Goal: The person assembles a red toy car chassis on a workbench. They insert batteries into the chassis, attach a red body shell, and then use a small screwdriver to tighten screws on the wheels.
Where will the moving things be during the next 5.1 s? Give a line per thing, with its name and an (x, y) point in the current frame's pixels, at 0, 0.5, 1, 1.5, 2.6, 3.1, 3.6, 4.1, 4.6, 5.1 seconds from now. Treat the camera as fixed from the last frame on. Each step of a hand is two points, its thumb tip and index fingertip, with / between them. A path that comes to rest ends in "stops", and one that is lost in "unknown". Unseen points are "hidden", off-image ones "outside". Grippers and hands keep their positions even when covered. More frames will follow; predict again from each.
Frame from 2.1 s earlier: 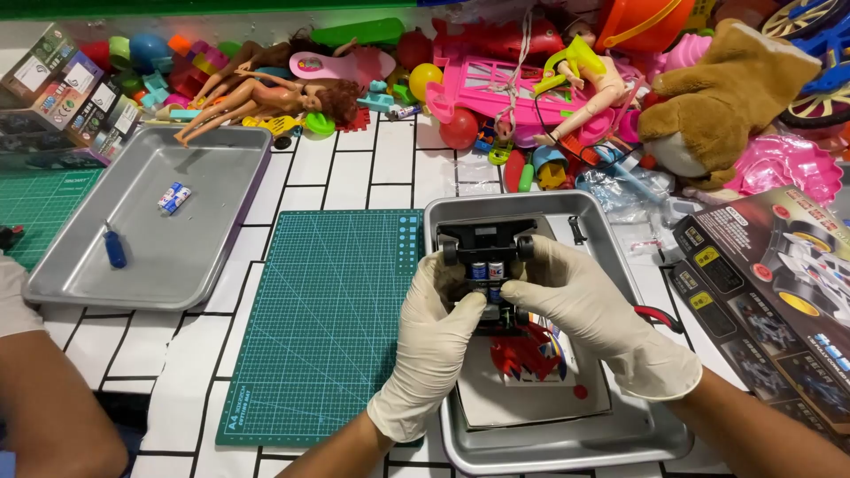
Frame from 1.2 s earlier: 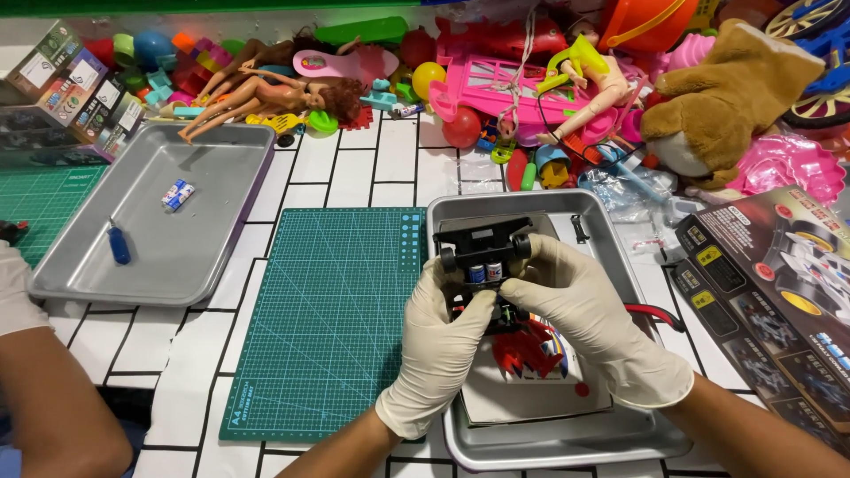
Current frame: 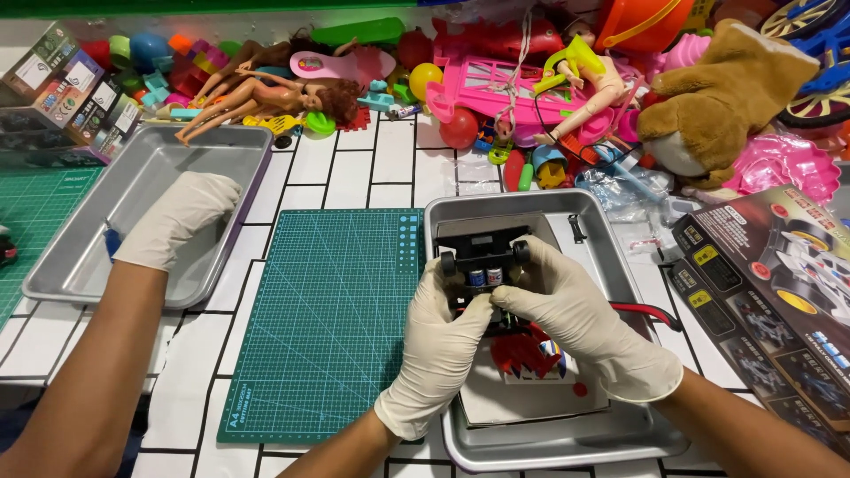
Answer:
blue and white AA battery: (494, 280) (494, 280) (487, 267) hidden (482, 264) (497, 267) (496, 260) (496, 257) (500, 255) (588, 215)
blue and white AA battery: (477, 281) (478, 280) (472, 268) (483, 268) (470, 258) (484, 266) (481, 262) (475, 257) stops
left hand: (493, 291)/(476, 261) (494, 287)/(479, 253) (484, 279)/(472, 248) (488, 286)/(488, 255) (476, 276)/(467, 237) (477, 299)/(475, 230) (479, 299)/(477, 244) (471, 301)/(468, 243) (468, 299)/(465, 243) (476, 293)/(456, 245)
right hand: (493, 293)/(490, 255) (493, 289)/(492, 256) (494, 286)/(522, 277) (500, 287)/(497, 260) (521, 269)/(523, 255) (505, 282)/(510, 236) (508, 273)/(497, 245) (502, 280)/(484, 265) (513, 272)/(494, 273) (584, 225)/(583, 209)

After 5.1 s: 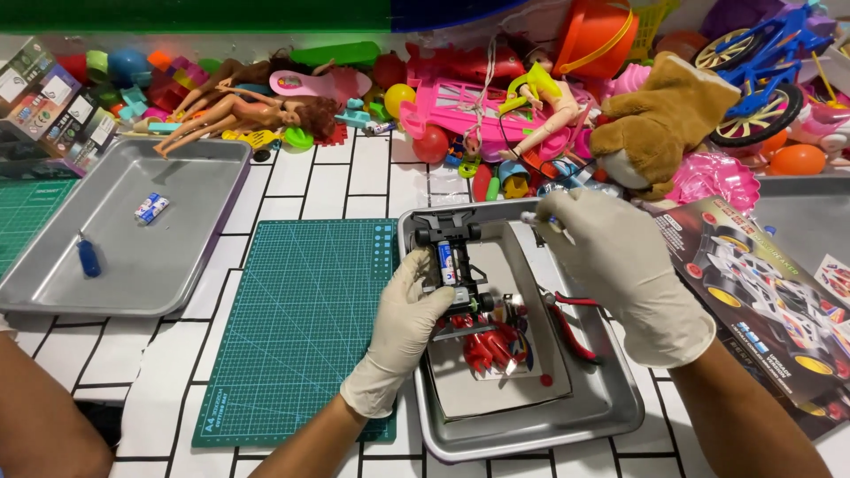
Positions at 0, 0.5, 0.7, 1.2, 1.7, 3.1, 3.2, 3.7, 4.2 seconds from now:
black toy car chassis: (453, 270) (461, 271) (464, 271) (465, 279) (462, 269) (468, 281) (467, 282) (456, 278) (455, 273)
blue and white AA battery: (542, 220) hidden hidden hidden (546, 272) stops
blue and white AA battery: (446, 263) (454, 267) (457, 269) (470, 278) hidden (553, 265) stops
left hand: (448, 297)/(430, 252) (464, 300)/(438, 245) (469, 301)/(448, 243) (463, 308)/(461, 246) (462, 294)/(435, 250) (463, 305)/(454, 266) (460, 301)/(453, 268) (461, 293)/(444, 262) (457, 294)/(446, 265)
right hand: (544, 232)/(542, 217) (558, 265)/(549, 260) (510, 252)/(501, 239) (475, 281)/(486, 267) (550, 235)/(552, 234) (508, 259)/(494, 251) (490, 261)/(484, 260) (473, 272)/(476, 277) (474, 269)/(472, 271)

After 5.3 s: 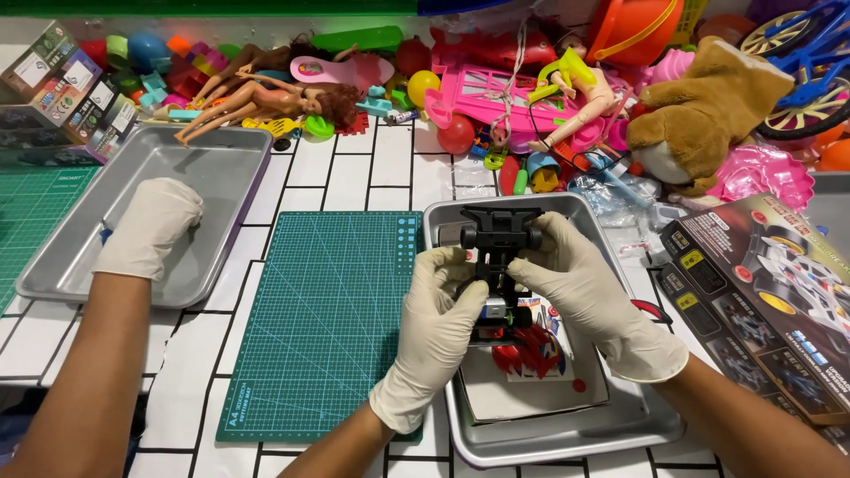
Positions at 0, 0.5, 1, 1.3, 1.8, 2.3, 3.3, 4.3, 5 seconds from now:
black toy car chassis: (498, 272) (457, 266) (447, 201) (442, 221) (431, 226) (434, 223) (466, 235) (468, 236) (471, 253)
red toy car body shell: (526, 349) (526, 349) (491, 326) (483, 322) (524, 246) (472, 213) (477, 228) (476, 227) (469, 242)
left hand: (482, 285)/(466, 253) (460, 253)/(457, 233) (487, 193)/(481, 177) (446, 212)/(460, 186) (437, 222)/(453, 198) (468, 237)/(468, 183) (476, 262)/(487, 206) (479, 252)/(498, 220) (473, 234)/(478, 213)
right hand: (509, 262)/(519, 238) (509, 256)/(509, 223) (494, 369)/(496, 297) (505, 353)/(505, 312) (531, 265)/(531, 249) (490, 233)/(498, 181) (481, 254)/(489, 201) (485, 247)/(486, 200) (508, 235)/(480, 211)

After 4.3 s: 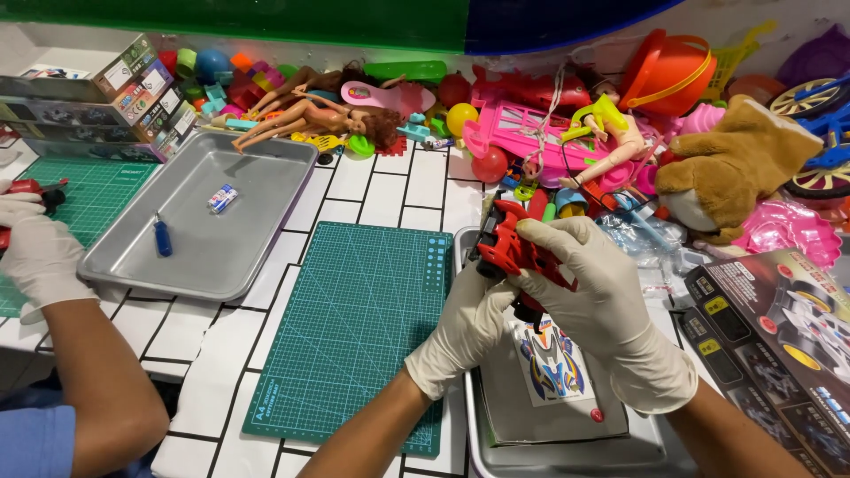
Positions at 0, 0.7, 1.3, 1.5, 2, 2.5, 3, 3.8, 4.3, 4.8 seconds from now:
black toy car chassis: (505, 259) (503, 276) (485, 270) (484, 266) (479, 250) (467, 240) (464, 249) (464, 255) (456, 249) (455, 246)
red toy car body shell: (523, 250) (509, 265) (488, 257) (486, 254) (482, 241) (470, 231) (469, 237) (477, 242) (471, 240) (462, 236)
left hand: (515, 275)/(534, 246) (507, 258)/(512, 239) (493, 244)/(496, 245) (500, 247)/(499, 231) (502, 247)/(498, 235) (497, 242)/(488, 239) (496, 262)/(487, 255) (497, 270)/(488, 254) (489, 271)/(479, 260) (487, 250)/(464, 233)
right hand: (519, 271)/(526, 227) (543, 261)/(518, 236) (521, 291)/(502, 257) (529, 292)/(503, 256) (525, 282)/(508, 242) (588, 285)/(554, 246) (602, 348)/(562, 331) (630, 340)/(586, 335) (606, 366)/(617, 338) (582, 324)/(585, 319)

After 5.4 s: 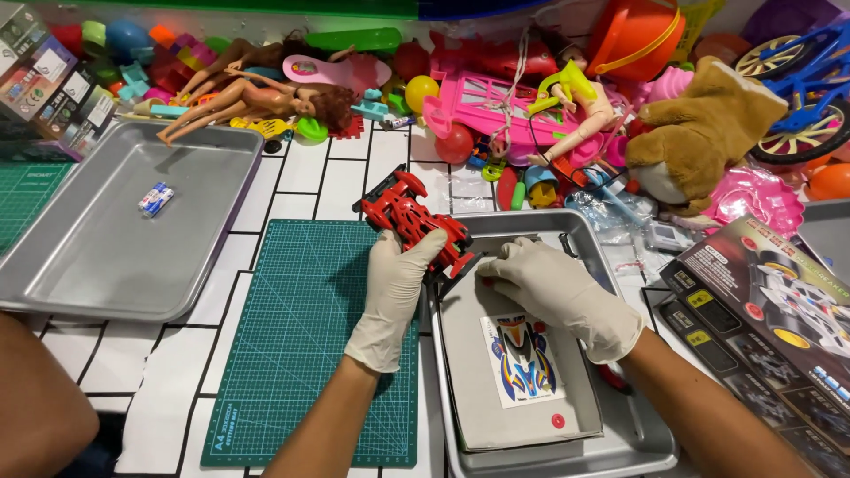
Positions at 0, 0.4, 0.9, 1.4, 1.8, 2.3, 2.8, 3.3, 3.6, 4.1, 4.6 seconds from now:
black toy car chassis: (414, 230) (422, 232) (426, 231) (426, 232) (425, 232) (425, 230) (432, 230) (428, 234) stops
left hand: (447, 232)/(426, 217) (456, 234)/(433, 215) (455, 234)/(434, 215) (458, 238)/(436, 219) (463, 240)/(440, 220) (458, 234)/(436, 218) (444, 237)/(446, 228) (468, 244)/(470, 233) (456, 237)/(460, 226) (457, 238)/(455, 226) (464, 240)/(465, 227)
right hand: (494, 286)/(491, 275) (496, 292)/(505, 279) (495, 281)/(505, 269) (502, 255)/(499, 241) (497, 256)/(491, 245) (497, 253)/(490, 243) (502, 255)/(501, 237) (499, 259)/(503, 242) (491, 266)/(501, 232) (530, 220)/(528, 196) (488, 259)/(484, 235)

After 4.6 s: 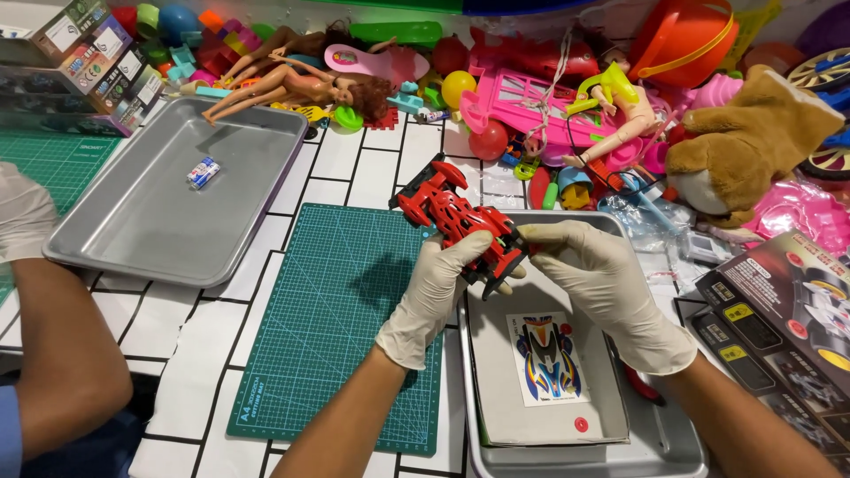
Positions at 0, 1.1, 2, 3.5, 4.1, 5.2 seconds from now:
red toy car body shell: (458, 218) (456, 214) (457, 213) (464, 216) (472, 219) (476, 222)
left hand: (499, 234)/(498, 222) (493, 243)/(483, 233) (498, 243)/(485, 233) (514, 240)/(497, 233) (529, 244)/(505, 223) (533, 245)/(507, 233)
right hand: (520, 255)/(518, 231) (552, 268)/(548, 259) (549, 278)/(555, 267) (563, 257)/(556, 244) (552, 250)/(554, 240) (551, 252)/(551, 242)

